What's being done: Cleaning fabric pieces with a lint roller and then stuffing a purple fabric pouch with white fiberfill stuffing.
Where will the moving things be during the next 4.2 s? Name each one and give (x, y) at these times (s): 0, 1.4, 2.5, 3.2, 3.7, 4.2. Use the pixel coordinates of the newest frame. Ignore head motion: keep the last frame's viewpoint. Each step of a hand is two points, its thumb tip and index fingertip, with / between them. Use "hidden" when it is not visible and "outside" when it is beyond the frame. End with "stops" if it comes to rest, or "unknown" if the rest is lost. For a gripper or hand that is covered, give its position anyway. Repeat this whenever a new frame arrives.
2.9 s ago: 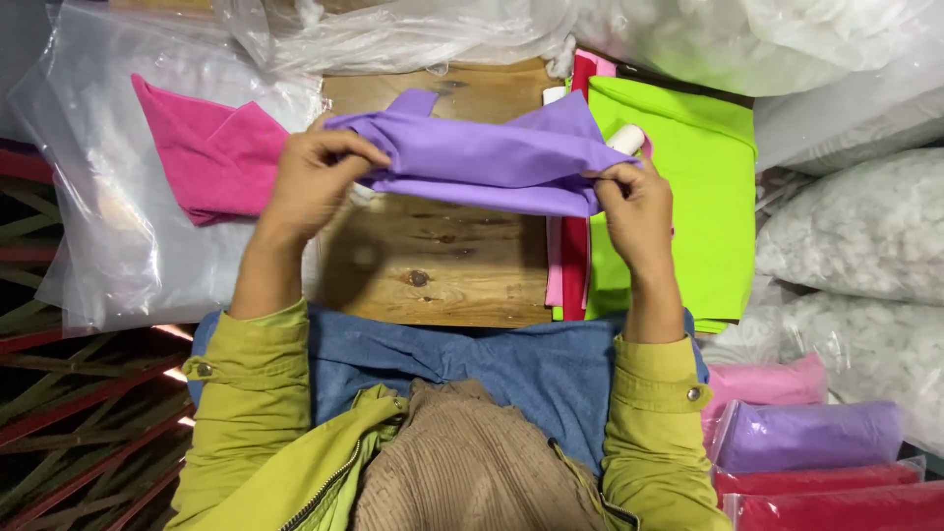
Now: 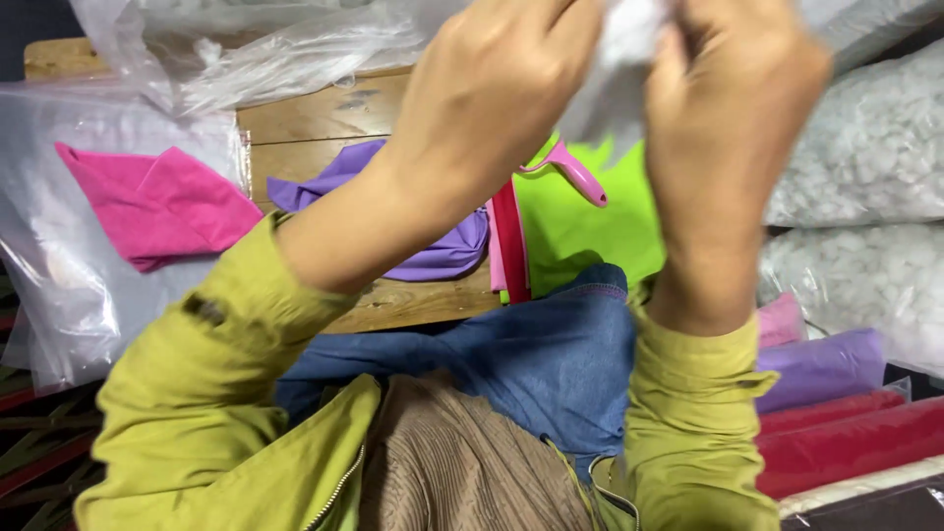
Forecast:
purple fabric pouch: (406, 221) (384, 159) (400, 164) (401, 177) (402, 188) (398, 179)
handful of white fiberfill: (619, 74) (403, 175) (400, 187) (408, 202) stops
left hand: (571, 26)/outside (417, 228)/(375, 148) (405, 235)/(404, 183) (346, 197)/(352, 153) (315, 189)/(316, 165) (379, 233)/(376, 171)
right hand: (668, 34)/(682, 38) (469, 197)/(458, 140) (423, 202)/(414, 196) (472, 183)/(473, 159) (474, 184)/(474, 175) (448, 234)/(454, 169)

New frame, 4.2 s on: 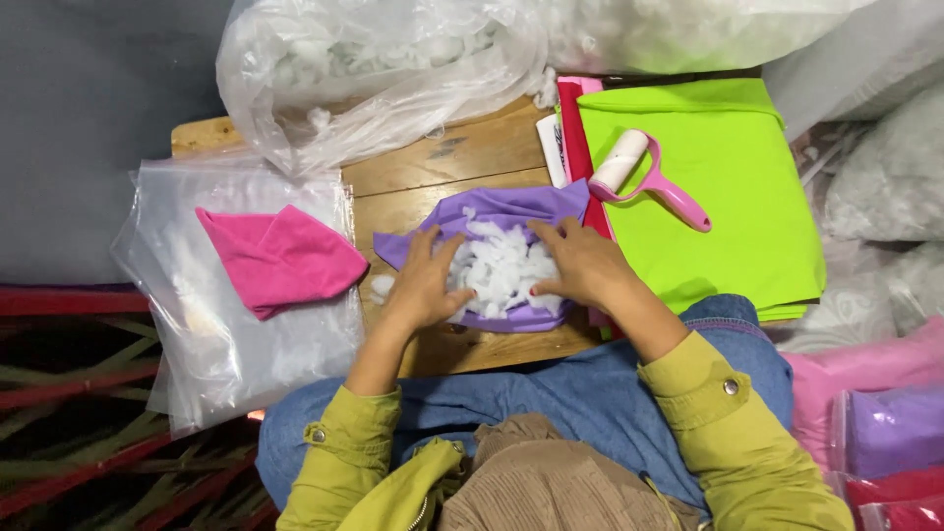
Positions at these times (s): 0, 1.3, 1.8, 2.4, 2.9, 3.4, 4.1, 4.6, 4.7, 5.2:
purple fabric pouch: (484, 248) (479, 250) (483, 256) (505, 259) (468, 250) (497, 247) stops
handful of white fiberfill: (497, 268) (487, 284) (493, 267) (505, 266) (474, 257) (533, 250) stops
handful of white fiberfill: hidden hidden hidden hidden hidden hidden outside outside outside (624, 6)
left hand: (468, 298)/(459, 240) (461, 309)/(461, 264) (388, 247)/(396, 242) (407, 243)/(409, 232) (461, 266)/(461, 239) (630, 131)/(644, 80) outside outside outside (562, 67)/(597, 86)
right hand: (536, 291)/(534, 226) (531, 290)/(494, 247) (586, 207)/(581, 195) (627, 191)/(622, 181) (506, 255)/(493, 225) (639, 148)/(648, 92) outside outside outside (640, 78)/(636, 76)

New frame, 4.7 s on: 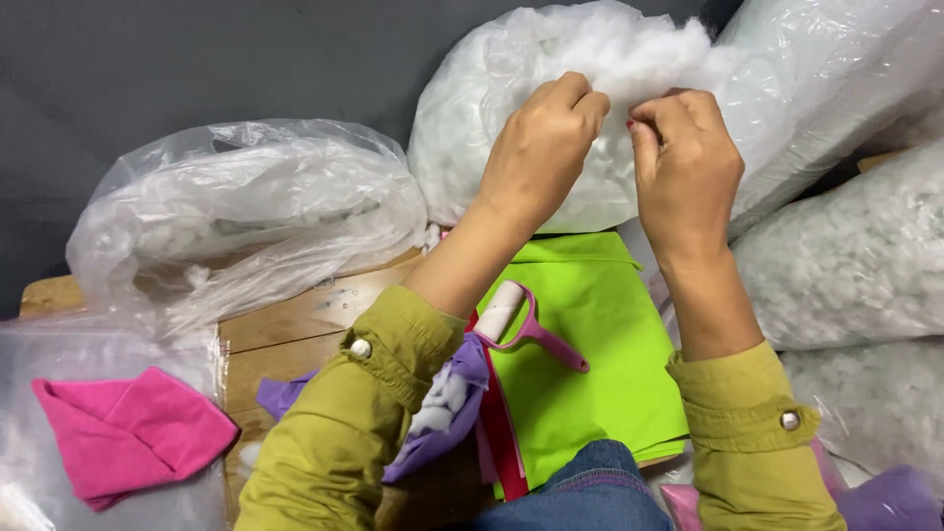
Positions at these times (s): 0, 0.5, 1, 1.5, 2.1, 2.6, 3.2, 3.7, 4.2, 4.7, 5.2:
handful of white fiberfill: (637, 62) (408, 284) (383, 403) (386, 411) (395, 424) hidden hidden hidden hidden hidden hidden
left hand: (583, 123)/(584, 121) (342, 349)/(382, 357) (360, 445)/(351, 447) (366, 446)/(376, 397) (361, 436)/(367, 404) (375, 435)/(393, 412) (321, 445)/(364, 392) (358, 478)/(375, 387) (379, 416)/(378, 400) (397, 438)/(388, 387) (405, 471)/(396, 386)
right hand: (638, 128)/(639, 117) (446, 322)/(440, 323) (415, 419)/(413, 425) (399, 418)/(386, 379) (427, 461)/(408, 390) (413, 400)/(394, 388) (432, 453)/(390, 397) (443, 460)/(414, 391) (428, 394)/(422, 394) (412, 422)/(397, 382) (470, 445)/(470, 412)

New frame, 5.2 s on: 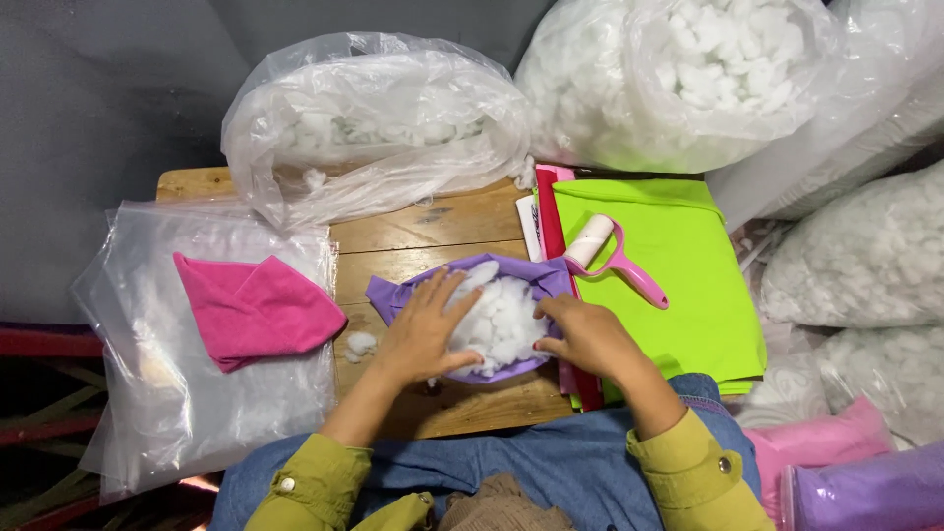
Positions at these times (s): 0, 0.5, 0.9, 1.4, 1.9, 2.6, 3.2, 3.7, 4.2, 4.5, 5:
purple fabric pouch: (475, 313) (475, 313) (475, 313) (464, 316) (457, 295) (466, 308) (440, 311) (447, 288) stops
left hand: (485, 361)/(482, 287) (459, 324)/(491, 302) (467, 339)/(470, 281) (385, 295)/(375, 295) (349, 281)/(346, 289) (395, 298)/(381, 295) (435, 307)/(433, 284) (460, 336)/(452, 280) (476, 319)/(465, 269) (559, 236)/(560, 170) (678, 71)/(681, 50)
right hand: (542, 348)/(542, 321) (517, 310)/(514, 307) (496, 316)/(489, 278) (547, 287)/(556, 283) (574, 268)/(573, 261) (555, 273)/(555, 258) (487, 279)/(488, 246) (461, 322)/(462, 276) (487, 301)/(487, 262) (586, 218)/(600, 172) (681, 101)/(700, 52)

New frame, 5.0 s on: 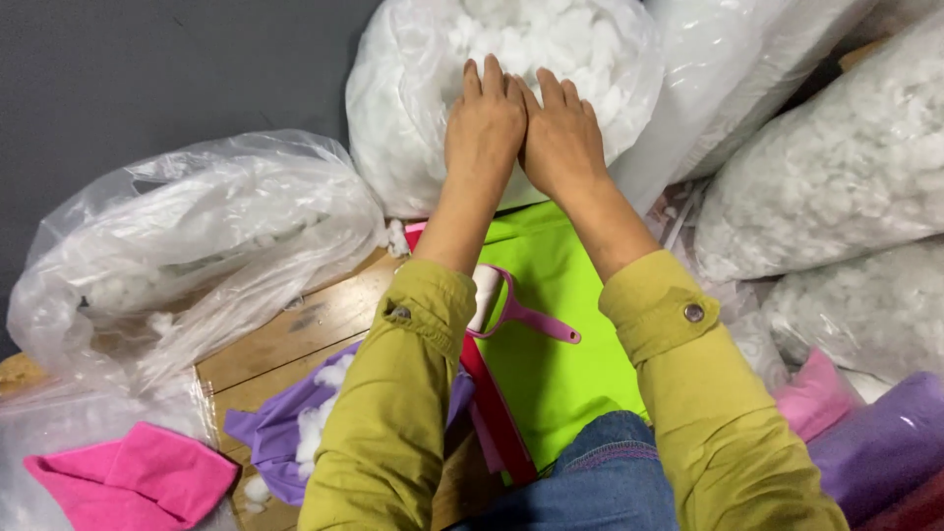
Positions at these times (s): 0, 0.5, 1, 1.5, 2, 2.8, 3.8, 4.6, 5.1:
small wad of white fiberfill: hidden hidden (506, 174) (374, 411) (365, 394) hidden hidden hidden hidden
handful of white fiberfill: hidden hidden hidden hidden hidden hidden (443, 256) (360, 391) (378, 401)
left hand: (510, 99)/(504, 76) (504, 112)/(497, 112) (474, 153)/(474, 164) (358, 423)/(357, 417) (327, 413)/(335, 419) (511, 140)/(517, 81) (398, 311)/(409, 307) (392, 431)/(359, 405) (390, 442)/(356, 384)
right hand: (523, 130)/(520, 75) (522, 134)/(516, 126) (520, 180)/(494, 155) (400, 422)/(374, 404) (404, 397)/(388, 385) (542, 147)/(546, 90) (494, 298)/(467, 275) (385, 411)/(352, 374) (398, 403)/(374, 365)

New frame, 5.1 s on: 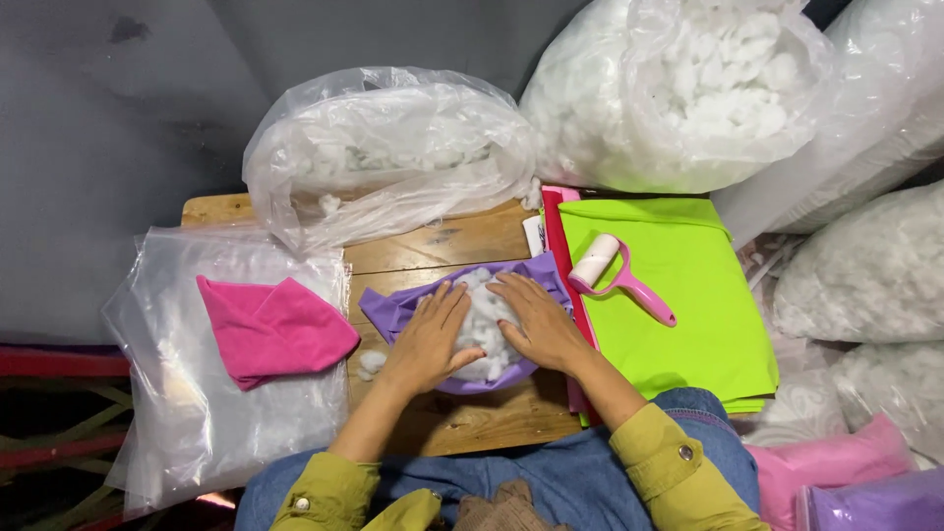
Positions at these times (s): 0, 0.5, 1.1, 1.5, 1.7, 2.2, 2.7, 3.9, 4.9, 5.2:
left hand: (483, 354)/(467, 298) (450, 380)/(461, 301) (485, 371)/(472, 293) (472, 350)/(474, 306) (460, 335)/(459, 290) (405, 363)/(446, 300) (444, 348)/(452, 310) (474, 351)/(471, 311) (388, 388)/(390, 372) (403, 391)/(406, 385)
right hand: (500, 324)/(489, 287) (523, 330)/(513, 290) (529, 314)/(535, 302) (506, 353)/(488, 312) (501, 330)/(488, 294) (537, 345)/(532, 309) (492, 353)/(507, 337) (493, 339)/(487, 303) (405, 377)/(403, 378) (418, 398)/(416, 405)

